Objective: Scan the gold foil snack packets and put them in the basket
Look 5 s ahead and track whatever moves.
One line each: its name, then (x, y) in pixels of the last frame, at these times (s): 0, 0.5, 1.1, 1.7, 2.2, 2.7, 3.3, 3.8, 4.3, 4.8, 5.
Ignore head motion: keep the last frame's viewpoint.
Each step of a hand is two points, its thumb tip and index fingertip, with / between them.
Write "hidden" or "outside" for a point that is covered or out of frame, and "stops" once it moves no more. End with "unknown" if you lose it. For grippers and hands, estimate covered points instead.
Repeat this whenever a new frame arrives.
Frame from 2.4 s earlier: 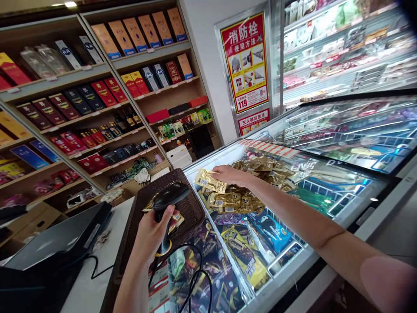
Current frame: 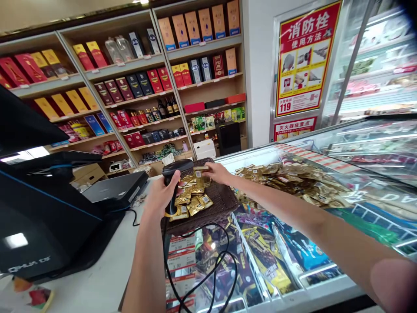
black handheld barcode scanner: (174, 174) (209, 174) (218, 178) (218, 178) (219, 179) (177, 182) (175, 180) (180, 179) (191, 170) (219, 179) (217, 177)
gold foil snack packet: (200, 172) (248, 172) (247, 172) (250, 174) (249, 183) hidden hidden hidden hidden hidden hidden
gold foil snack packet: hidden hidden hidden hidden hidden hidden (202, 180) (197, 188) (215, 177) (247, 173) (248, 173)
left hand: (181, 173)/(181, 180) (218, 181)/(211, 187) (225, 185)/(218, 194) (224, 186)/(218, 195) (225, 187)/(218, 195) (188, 183)/(181, 192) (182, 181)/(181, 189) (188, 181)/(186, 188) (200, 177)/(196, 184) (226, 186)/(219, 192) (224, 184)/(218, 191)
right hand: (203, 174)/(205, 174) (244, 163)/(250, 166) (245, 162)/(247, 166) (246, 164)/(247, 166) (256, 182)/(254, 178) (240, 177)/(241, 178) (197, 188)/(196, 184) (205, 197)/(202, 194) (217, 178)/(217, 174) (249, 172)/(249, 170) (250, 172)/(250, 169)

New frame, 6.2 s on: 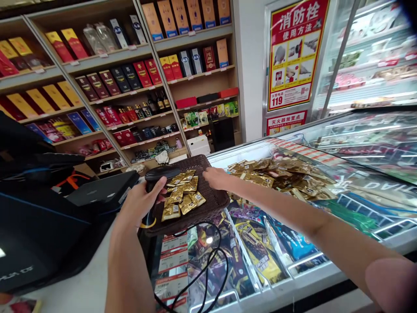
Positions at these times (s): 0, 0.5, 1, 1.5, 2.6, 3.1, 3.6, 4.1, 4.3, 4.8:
black handheld barcode scanner: (158, 177) (155, 176) (167, 175) (190, 168) (205, 175) (161, 180) (166, 177) (180, 169) (190, 169) (198, 172)
gold foil snack packet: hidden (191, 193) (195, 192) (236, 179) (254, 172) hidden hidden hidden hidden hidden
gold foil snack packet: hidden hidden hidden hidden hidden (200, 197) (196, 198) (232, 171) (236, 168) (232, 169)
left hand: (166, 180)/(164, 188) (162, 181)/(162, 187) (173, 181)/(172, 187) (198, 177)/(194, 181) (210, 185)/(203, 192) (171, 182)/(167, 189) (175, 181)/(173, 187) (187, 170)/(187, 177) (198, 174)/(196, 180) (205, 179)/(202, 183)
right hand: (208, 181)/(207, 180) (189, 189)/(190, 185) (192, 193)/(194, 187) (228, 166)/(236, 170) (249, 165)/(252, 166) (226, 177)/(222, 176) (200, 193)/(193, 192) (235, 175)/(232, 166) (236, 169)/(237, 164) (233, 166)/(232, 169)

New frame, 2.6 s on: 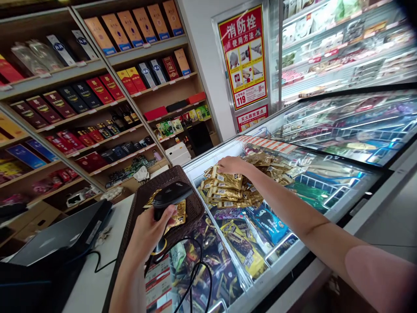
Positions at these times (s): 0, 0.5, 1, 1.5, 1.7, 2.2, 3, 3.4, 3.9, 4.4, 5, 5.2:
black handheld barcode scanner: (170, 197) (125, 213) (130, 209) (144, 196) (155, 194) (165, 194) (171, 194) (172, 194) (172, 194) (143, 204) (115, 225) (112, 226)
gold foil snack packet: hidden (172, 219) (168, 221) (201, 183) (204, 179) (199, 183) (199, 181) (198, 180) (199, 180) hidden hidden hidden
left hand: (175, 207)/(173, 213) (135, 213)/(136, 220) (139, 212)/(141, 216) (150, 196)/(155, 202) (162, 198)/(165, 202) (172, 200)/(173, 203) (177, 200)/(177, 208) (179, 201)/(179, 208) (179, 201)/(179, 208) (152, 205)/(153, 213) (122, 219)/(127, 229) (121, 219)/(126, 230)
right hand: (219, 172)/(222, 171) (199, 188)/(196, 187) (176, 211)/(169, 212) (208, 184)/(204, 175) (208, 178)/(208, 173) (203, 177)/(203, 179) (202, 175)/(203, 178) (203, 175)/(203, 177) (203, 175)/(203, 178) (227, 170)/(227, 168) (180, 233)/(179, 213) (182, 229)/(173, 209)

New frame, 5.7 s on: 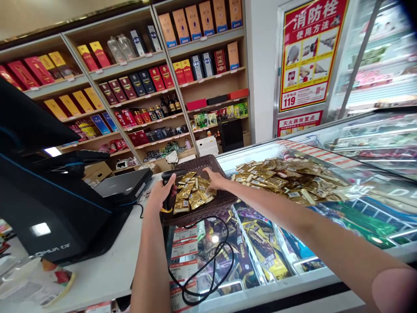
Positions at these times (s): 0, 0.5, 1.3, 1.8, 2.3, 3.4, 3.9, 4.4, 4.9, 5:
black handheld barcode scanner: (169, 177) (206, 170) (211, 171) (192, 173) (166, 177) (198, 170) (201, 170) (203, 170) (189, 168) (183, 169)
gold foil snack packet: (204, 183) (233, 168) (236, 168) hidden hidden hidden hidden hidden hidden hidden
gold foil snack packet: hidden hidden hidden hidden (204, 194) (227, 167) (228, 166) (228, 166) hidden hidden
left hand: (177, 175)/(176, 184) (212, 171)/(211, 179) (216, 175)/(213, 181) (200, 176)/(196, 183) (175, 177)/(174, 185) (205, 172)/(202, 180) (209, 175)/(205, 180) (210, 176)/(207, 181) (196, 173)/(192, 179) (190, 173)/(187, 179)
right hand: (207, 192)/(204, 173) (235, 166)/(235, 162) (236, 166)/(235, 162) (264, 165)/(265, 159) (198, 186)/(203, 184) (233, 166)/(232, 168) (235, 165)/(235, 166) (235, 165)/(234, 166) (269, 158)/(273, 159) (273, 158)/(277, 157)

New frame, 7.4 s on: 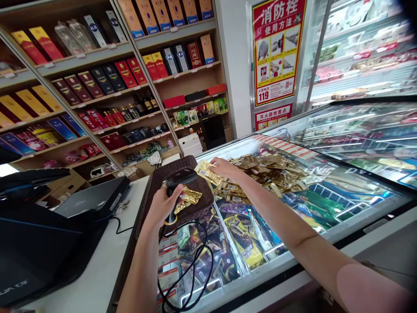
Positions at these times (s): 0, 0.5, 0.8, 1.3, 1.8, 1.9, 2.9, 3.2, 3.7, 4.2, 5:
black handheld barcode scanner: (178, 181) (179, 180) (180, 180) (181, 181) (153, 185) (148, 188) (149, 178) (171, 178) (175, 178) (182, 179) (183, 182)
gold foil snack packet: hidden hidden hidden hidden hidden hidden (211, 173) (216, 168) (216, 169) (216, 167) (228, 164)
left hand: (183, 185)/(182, 191) (184, 186)/(183, 193) (185, 186)/(184, 193) (186, 187)/(184, 193) (161, 188)/(161, 195) (157, 188)/(156, 197) (155, 181)/(158, 186) (175, 184)/(176, 188) (180, 185)/(179, 190) (186, 187)/(186, 192) (187, 189)/(185, 195)
right hand: (209, 169)/(210, 168) (210, 167)/(211, 165) (210, 166)/(211, 165) (213, 165)/(214, 164) (237, 161)/(239, 156) (230, 163)/(231, 158) (212, 171)/(213, 171) (215, 166)/(218, 166) (216, 166)/(218, 165) (217, 166)/(218, 163) (229, 164)/(232, 160)

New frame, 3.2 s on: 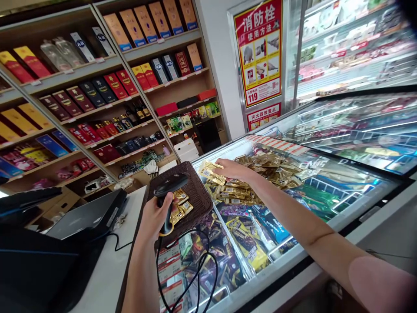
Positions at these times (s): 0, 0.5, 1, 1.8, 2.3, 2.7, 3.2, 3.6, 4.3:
black handheld barcode scanner: (167, 187) (172, 187) (179, 187) (180, 190) (124, 206) (117, 210) (126, 203) (154, 189) (171, 188)
gold foil snack packet: (212, 173) (212, 174) (212, 171) (224, 167) hidden hidden hidden hidden hidden
gold foil snack packet: hidden hidden hidden hidden (154, 206) (167, 199) (184, 188) (202, 179) (210, 174)
left hand: (172, 193)/(174, 197) (177, 194)/(177, 198) (183, 195)/(184, 200) (185, 197)/(184, 203) (133, 203)/(135, 212) (126, 206)/(132, 213) (135, 202)/(138, 209) (160, 195)/(162, 198) (178, 194)/(177, 200)
right hand: (211, 171)/(214, 170) (212, 171)/(214, 169) (213, 170)/(214, 168) (226, 167)/(228, 163) (206, 181)/(205, 176) unknown

